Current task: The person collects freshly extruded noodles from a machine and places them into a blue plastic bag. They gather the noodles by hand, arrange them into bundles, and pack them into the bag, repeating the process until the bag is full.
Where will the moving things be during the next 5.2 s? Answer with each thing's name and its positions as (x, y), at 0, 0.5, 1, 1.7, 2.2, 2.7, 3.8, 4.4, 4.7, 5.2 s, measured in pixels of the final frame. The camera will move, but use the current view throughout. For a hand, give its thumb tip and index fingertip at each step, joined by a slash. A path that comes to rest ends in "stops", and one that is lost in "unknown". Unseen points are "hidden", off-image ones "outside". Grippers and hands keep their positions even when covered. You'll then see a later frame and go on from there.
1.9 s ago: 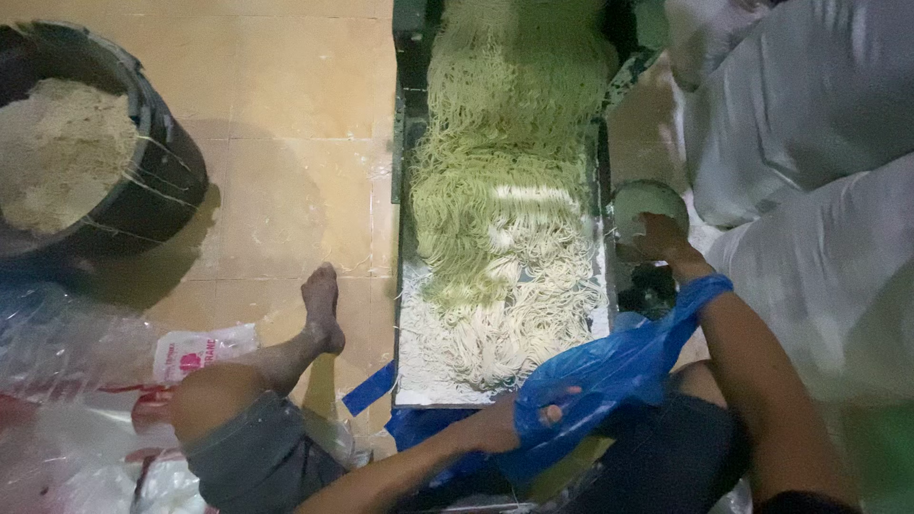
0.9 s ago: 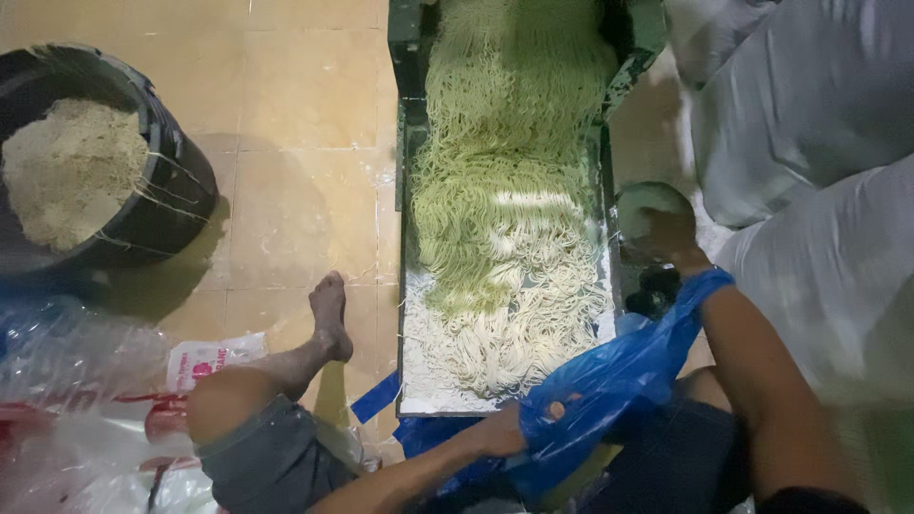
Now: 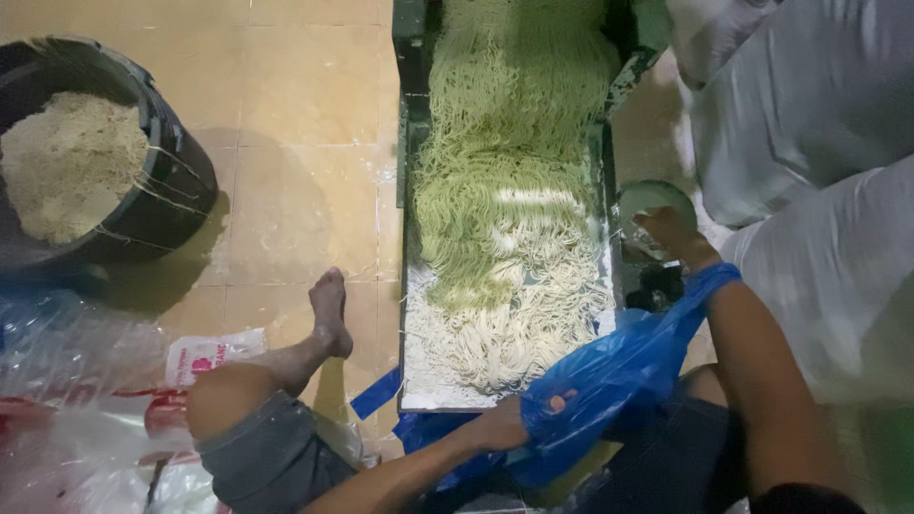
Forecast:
blue plastic bag: (611, 378) (618, 371) (626, 378) (551, 438) (539, 495) (505, 452) (489, 385) (506, 408) (485, 388) (504, 424)
bunch of fresh noodles: (511, 283) (511, 283) (511, 283) (511, 283) (494, 350) (455, 301) (500, 282) (509, 254) (483, 282) (577, 364)
left hand: (563, 406)/(569, 396) (560, 401)/(571, 386) (563, 500)/(561, 477) outside outside outside/(550, 503) (460, 320)/(452, 255) (523, 362)/(500, 293) (473, 285)/(479, 283) (489, 433)/(504, 363)
right hand: (638, 231)/(632, 219) (646, 178)/(654, 169) (584, 113)/(603, 101) (525, 236)/(563, 216) (512, 345)/(561, 330) (412, 357)/(421, 303) (512, 343)/(493, 316) (492, 281)/(500, 261) (494, 362)/(488, 349) (556, 314)/(537, 300)

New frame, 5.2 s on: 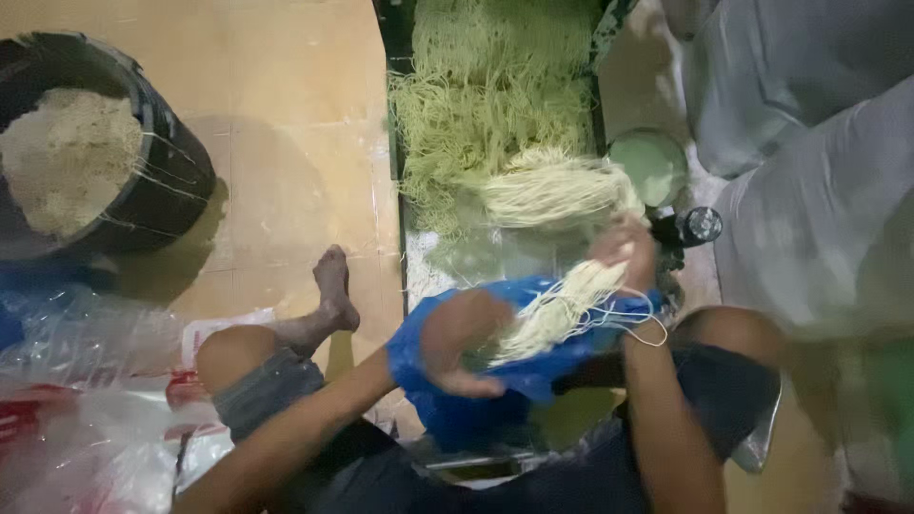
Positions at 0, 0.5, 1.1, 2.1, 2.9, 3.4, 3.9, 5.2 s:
blue plastic bag: (507, 357) (496, 357) (514, 357) (509, 334) (497, 351) (467, 324) (482, 340) (504, 334)
bunch of fresh noodles: (571, 286) (488, 232) (486, 283) (463, 252) (478, 285) (591, 338) (602, 287) (500, 184)
left hand: (494, 366)/(503, 298) (492, 290)/(502, 270) (481, 262)/(498, 277) (467, 289)/(481, 289) (460, 268)/(461, 279) (480, 368)/(483, 333) (517, 308)/(520, 260) (461, 366)/(465, 291)
right hand: (551, 251)/(532, 241) (547, 192)/(504, 204) (526, 306)/(516, 298) (522, 275)/(511, 280) (520, 317)/(505, 293) (606, 210)/(595, 229) (496, 312)/(501, 296) (498, 318)/(488, 312)

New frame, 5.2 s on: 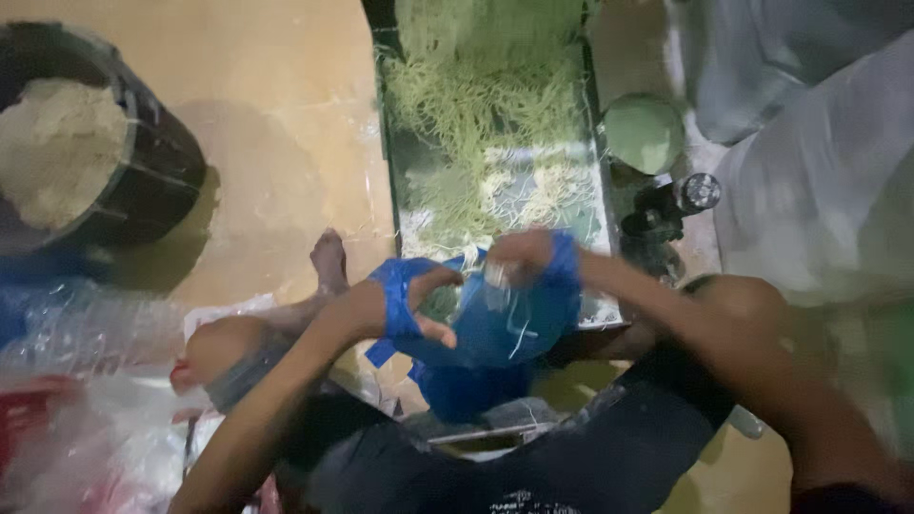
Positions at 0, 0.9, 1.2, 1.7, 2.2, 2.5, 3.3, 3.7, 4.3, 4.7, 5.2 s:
blue plastic bag: (503, 311) (495, 287) (504, 294) (502, 295) (493, 317) (492, 314) (496, 298) (502, 311) (492, 298) (506, 305) (505, 310)
bunch of fresh noodles: (493, 157) (478, 94) (492, 141) (504, 152) (506, 171) (506, 191) (518, 139) (484, 253) (551, 259) (482, 301) (543, 265)
left hand: (459, 342)/(462, 269) (477, 135)/(445, 95) (492, 201)/(488, 190) (518, 255)/(510, 236) (435, 211)/(424, 192) (522, 226)/(489, 190) (519, 224)/(512, 183) (489, 258)/(491, 222) (469, 363)/(474, 296) (476, 251)/(480, 258) (455, 363)/(478, 295)
right hand: (498, 295)/(488, 290) (493, 115)/(504, 84) (503, 202)/(504, 189) (476, 198)/(515, 160) (524, 256)/(520, 211) (509, 301)/(488, 287) (564, 84)/(521, 98) (513, 307)/(509, 284) (659, 153)/(607, 154) (508, 368)/(501, 333) (671, 161)/(624, 159)

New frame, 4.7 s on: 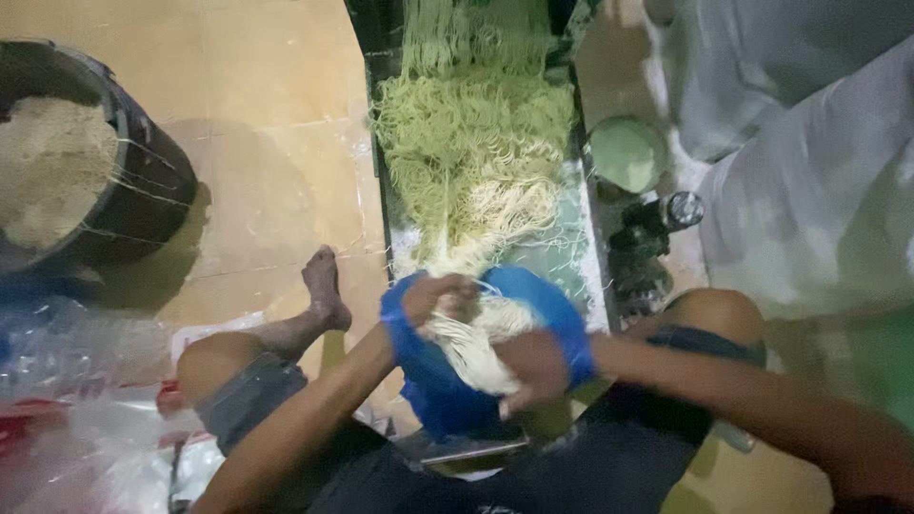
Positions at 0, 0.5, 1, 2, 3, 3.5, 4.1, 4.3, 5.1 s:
blue plastic bag: (493, 331) (491, 337) (491, 326) (477, 362) (498, 336) (485, 330) (519, 303) (491, 290) (498, 321)
bunch of fresh noodles: (468, 328) (526, 294) (462, 338) (470, 340) (497, 311) (463, 309) (455, 310) (451, 290) (518, 274)
left hand: (462, 278)/(467, 284) (442, 393)/(464, 323) (439, 262)/(445, 278) (425, 276)/(435, 282) (435, 415)/(471, 363) (430, 265)/(424, 231) (436, 340)/(456, 294) (447, 335)/(440, 292) (439, 382)/(469, 331)
right hand: (495, 395)/(488, 359) (648, 191)/(603, 188) (509, 335)/(490, 316) (533, 274)/(511, 271) (624, 180)/(576, 178) (521, 360)/(489, 317) (553, 360)/(511, 308) (529, 323)/(494, 301) (633, 161)/(595, 165)

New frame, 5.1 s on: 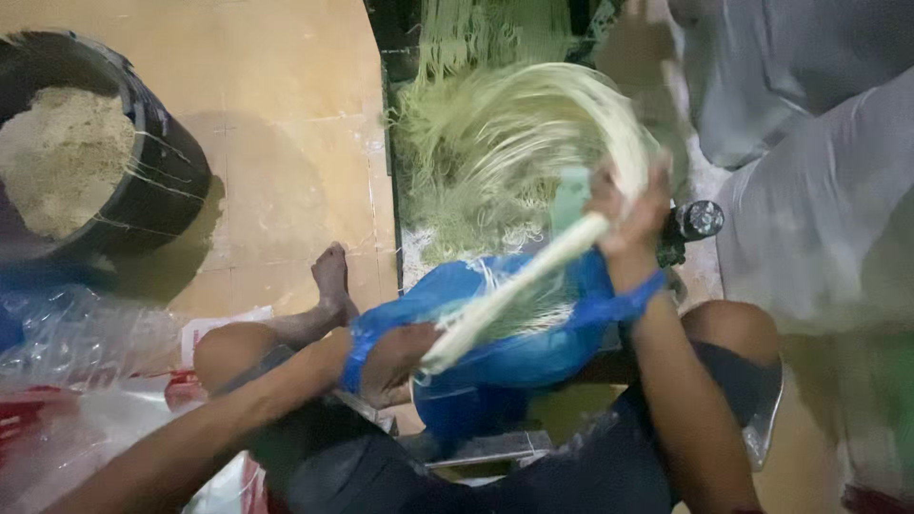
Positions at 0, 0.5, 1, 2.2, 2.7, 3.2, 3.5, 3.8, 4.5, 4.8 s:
blue plastic bag: (507, 326) (515, 320) (505, 351) (527, 327) (520, 325) (501, 331) (513, 329) (497, 334) (494, 323) (507, 310)
bunch of fresh noodles: (528, 278) (498, 312) (484, 254) (436, 280) (566, 298) (502, 294) (439, 292) (478, 248) (477, 308) (464, 279)
left hand: (445, 388)/(476, 336) (467, 269)/(476, 244) (471, 365)/(492, 320) (440, 321)/(459, 316) (457, 353)/(470, 293) (405, 249)/(426, 238) (439, 316)/(452, 284) (465, 346)/(475, 293) (451, 263)/(455, 246) (432, 345)/(425, 316)
right hand: (653, 163)/(612, 167) (545, 380)/(520, 357) (572, 147)/(501, 148) (514, 204)/(464, 260) (643, 238)/(602, 242) (570, 334)/(551, 301) (599, 248)/(502, 267) (552, 128)/(485, 147) (532, 401)/(503, 388) (584, 265)/(555, 243)

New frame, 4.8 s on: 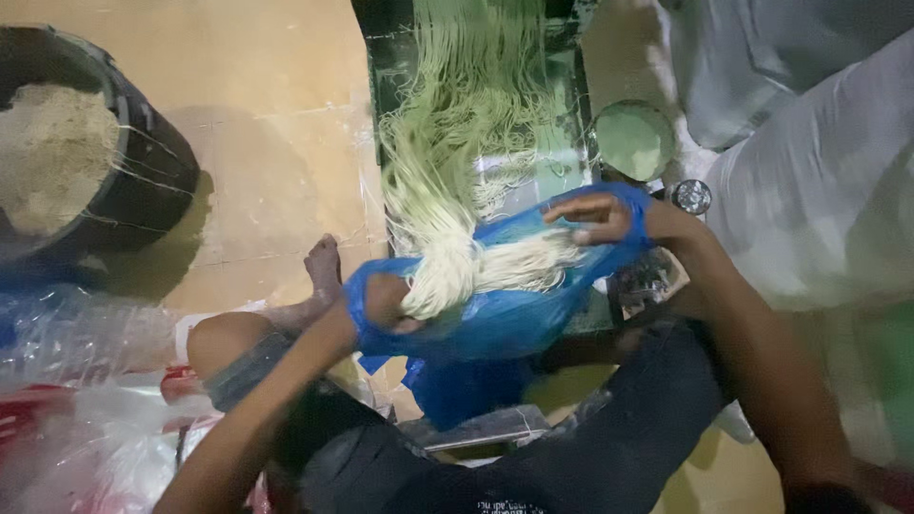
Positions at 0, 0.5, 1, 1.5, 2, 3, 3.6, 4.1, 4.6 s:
blue plastic bag: (500, 293) (504, 307) (477, 288) (479, 309) (481, 308) (494, 285) (761, 380) (763, 341) (785, 339)
bunch of fresh noodles: (457, 264) (454, 271) (463, 268) (548, 299) (474, 298) (431, 238) (576, 298) (590, 337) (586, 334)
left hand: (427, 330)/(419, 302) (466, 325)/(452, 262) (497, 360)/(515, 340) (474, 308)/(471, 280) (423, 235)/(433, 211) (430, 319)/(423, 309) (625, 256)/(610, 308) (615, 392)/(619, 373) (637, 384)/(627, 362)
right hand: (574, 245)/(545, 226) (515, 200)/(493, 166) (425, 253)/(445, 234) (575, 300)/(584, 326) (530, 356)/(519, 344) (428, 342)/(443, 281) (911, 370)/(906, 386) (834, 408)/(850, 429) (838, 410)/(885, 389)

